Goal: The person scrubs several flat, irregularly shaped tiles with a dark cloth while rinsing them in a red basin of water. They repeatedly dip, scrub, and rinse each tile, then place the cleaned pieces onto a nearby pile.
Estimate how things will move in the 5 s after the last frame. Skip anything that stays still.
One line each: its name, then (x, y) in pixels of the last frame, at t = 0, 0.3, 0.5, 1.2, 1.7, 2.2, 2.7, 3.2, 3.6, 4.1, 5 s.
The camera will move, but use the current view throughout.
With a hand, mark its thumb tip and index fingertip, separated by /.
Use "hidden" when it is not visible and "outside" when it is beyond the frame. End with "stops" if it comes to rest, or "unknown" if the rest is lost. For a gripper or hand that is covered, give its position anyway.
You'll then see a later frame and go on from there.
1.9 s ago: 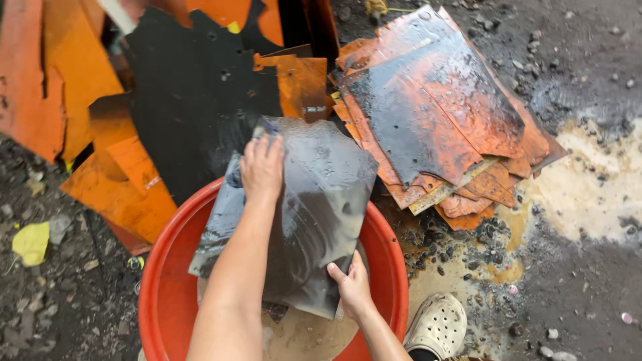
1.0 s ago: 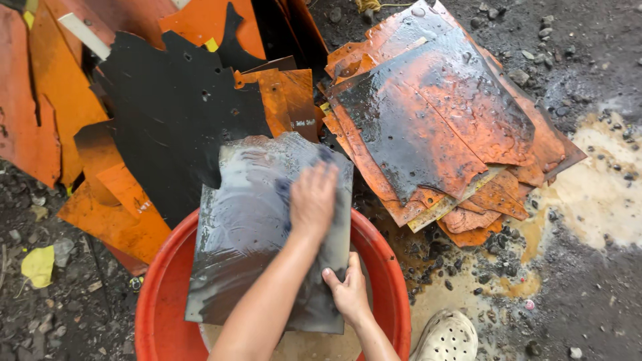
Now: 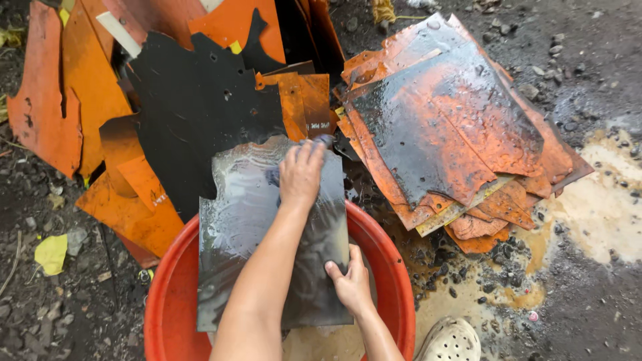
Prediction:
flat grey and orange tile with a broken edge: (276, 236) (278, 232) (284, 230) (259, 237) (257, 240) (254, 229) (255, 239) (257, 232) (253, 232) (261, 236) (271, 263)
dark blue cloth: (299, 162) (314, 208) (259, 242) (261, 236) (229, 182) (251, 168) (319, 218) (339, 237) (321, 150) (219, 220) (358, 306)
left hand: (321, 164)/(323, 145) (321, 225)/(330, 206) (281, 255)/(279, 234) (217, 262)/(206, 250) (218, 259)/(204, 251) (220, 258)/(205, 248) (219, 261)/(206, 251) (222, 260)/(208, 247) (221, 256)/(208, 244) (219, 259)/(209, 246) (247, 343)/(215, 328)
right hand: (329, 262)/(340, 245) (330, 258)/(341, 242) (335, 255)/(348, 238) (257, 252)/(246, 230) (230, 198)/(221, 180) (234, 200)/(233, 177) (304, 232)/(302, 212) (327, 243)/(332, 225) (312, 149)/(321, 132) (218, 241)/(206, 223) (347, 339)/(341, 304)

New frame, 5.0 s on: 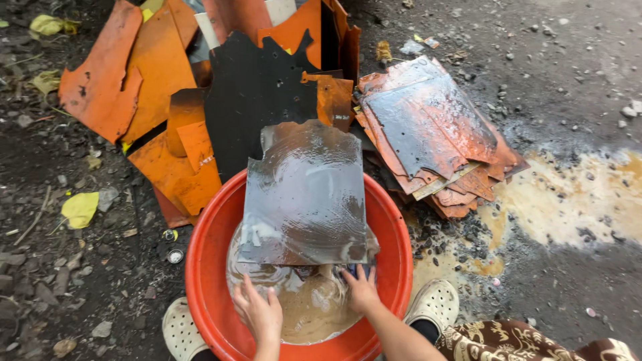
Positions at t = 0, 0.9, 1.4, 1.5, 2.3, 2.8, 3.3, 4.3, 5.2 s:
flat grey and orange tile with a broken edge: (305, 196) (305, 196) (305, 196) (305, 196) (308, 183) (308, 188) (317, 185) (306, 189) (309, 186)
dark blue cloth: (358, 272) (302, 304) (320, 210) (304, 216) (296, 197) (307, 205) (256, 185) (284, 136) (316, 161)
left hand: (273, 290)/(245, 276) (294, 286)/(309, 276) (300, 197)/(296, 193) (303, 199)/(301, 193) (323, 203)/(325, 189) (341, 224)/(341, 207) (279, 185)/(272, 172) (314, 137)/(307, 128) (343, 173)/(344, 159)
right hand: (350, 300)/(343, 272) (314, 315)/(309, 292) (356, 210)/(350, 199) (354, 218)/(351, 206) (352, 222)/(352, 218) (354, 225)/(356, 219) (354, 225)/(355, 216) (351, 226)/(351, 221) (350, 227)/(353, 223)

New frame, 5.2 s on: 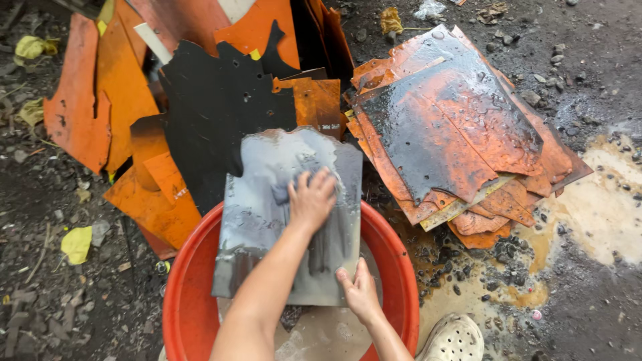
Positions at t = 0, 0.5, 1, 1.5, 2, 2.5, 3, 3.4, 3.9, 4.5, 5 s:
flat grey and orange tile with a broken edge: (291, 219) (296, 220) (287, 216) (292, 220) (283, 218) (285, 212) (281, 211) (270, 222) (265, 233) (264, 225) (269, 213)
dark blue cloth: (299, 188) (308, 162) (311, 184) (315, 202) (299, 265) (224, 179) (263, 170) (260, 205) (308, 289) (275, 212) (275, 144)
left hand: (334, 198)/(333, 181) (341, 179)/(341, 161) (343, 201)/(347, 185) (347, 219)/(349, 201) (329, 282)/(331, 262) (254, 170)/(245, 159) (301, 190)/(297, 174) (260, 199)/(261, 190) (299, 267)/(293, 251) (295, 220)/(290, 203) (292, 152)/(286, 140)
right hand: (339, 270)/(347, 260) (343, 269)/(347, 259) (334, 268)/(346, 264) (345, 257)/(347, 247) (348, 250)/(337, 250) (347, 250)/(349, 244) (346, 251)/(349, 246) (337, 249)/(341, 242) (339, 256)/(334, 252) (336, 258)/(347, 236) (331, 257)/(346, 235)

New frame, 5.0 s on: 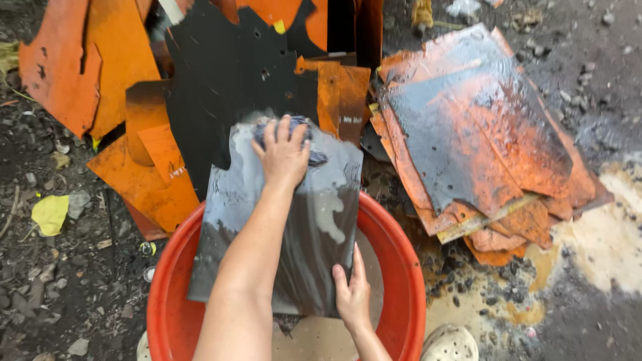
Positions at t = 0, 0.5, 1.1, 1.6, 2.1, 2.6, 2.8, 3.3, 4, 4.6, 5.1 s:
flat grey and orange tile with a broken edge: (281, 219) (280, 224) (286, 218) (282, 221) (283, 221) (277, 218) (279, 223) (278, 226) (274, 223) (276, 218) (292, 206)
dark blue cloth: (289, 136) (307, 274) (323, 148) (301, 297) (293, 278) (281, 154) (295, 256) (347, 200) (346, 321) (319, 342) (267, 274)
left hand: (307, 148)/(303, 133) (338, 295)/(327, 269) (343, 163)/(342, 148) (321, 318)/(324, 291) (289, 311)/(252, 249) (286, 313)/(252, 247) (286, 312)/(249, 247) (288, 312)/(246, 251) (288, 317)/(287, 284) (229, 305)/(196, 289) (246, 287)/(219, 261)
right hand: (336, 270)/(354, 246) (346, 268)/(347, 249) (349, 263)/(349, 246) (349, 266)/(350, 250) (282, 289)/(278, 267) (271, 169)/(266, 150) (286, 270)/(273, 258) (345, 212)/(338, 196) (340, 332)/(340, 313) (322, 342)/(319, 313) (258, 291)/(253, 263)

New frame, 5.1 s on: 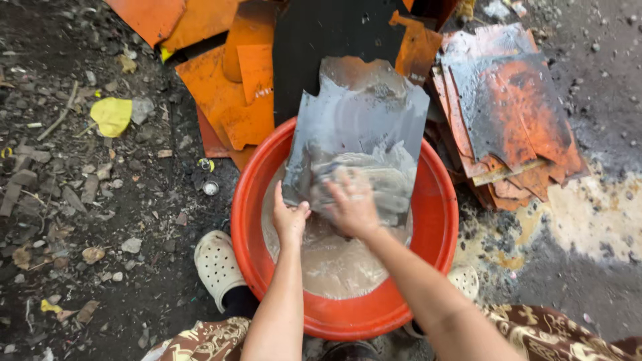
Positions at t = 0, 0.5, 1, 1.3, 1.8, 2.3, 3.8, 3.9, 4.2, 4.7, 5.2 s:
flat grey and orange tile with a broken edge: (355, 143) (356, 147) (362, 156) (364, 150) (365, 154) (365, 150) (367, 155) (365, 154) (361, 154) stops
dark blue cloth: (339, 191) (364, 157) (394, 139) (348, 168) (349, 142) (346, 107) (372, 64) (347, 69) (391, 132) (363, 173) (364, 178)
left hand: (306, 208)/(280, 185) (307, 207)/(278, 184) (339, 206)/(285, 172) (345, 201)/(286, 168) (345, 204)/(288, 172) (344, 201)/(288, 170) (344, 201)/(288, 169) (344, 202)/(287, 170) (345, 200)/(289, 167) (345, 202)/(288, 171) (343, 204)/(287, 173)
right hand: (328, 205)/(328, 181) (342, 178)/(360, 149) (379, 149)/(388, 137) (338, 186)/(334, 171) (346, 169)/(341, 151) (347, 129)/(346, 104) (356, 89)/(363, 66) (337, 102)/(336, 79) (386, 144)/(380, 130) (368, 190)/(359, 175) (366, 200)/(358, 186)

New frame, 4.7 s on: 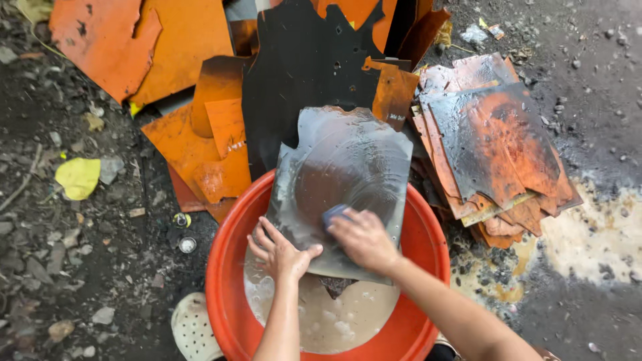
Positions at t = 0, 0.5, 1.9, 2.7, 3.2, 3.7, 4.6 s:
flat grey and orange tile with a broken edge: (339, 196) (337, 196) (337, 183) (332, 186) (334, 204) (347, 90) (347, 90)
dark blue cloth: (339, 218) (340, 223) (401, 213) (400, 293) (392, 293) (385, 294) (385, 294)
left hand: (322, 247)/(260, 217) (321, 248)/(259, 218) (302, 243)/(262, 217) (285, 249)/(255, 235) (259, 261)/(253, 269) (324, 226)/(319, 211) (397, 229)/(394, 218)
right hand: (346, 233)/(336, 217) (344, 245)/(335, 230) (379, 218)/(387, 202) (409, 293)/(418, 277) (424, 267)/(426, 249) (463, 225)/(450, 211) (487, 200)/(484, 198)

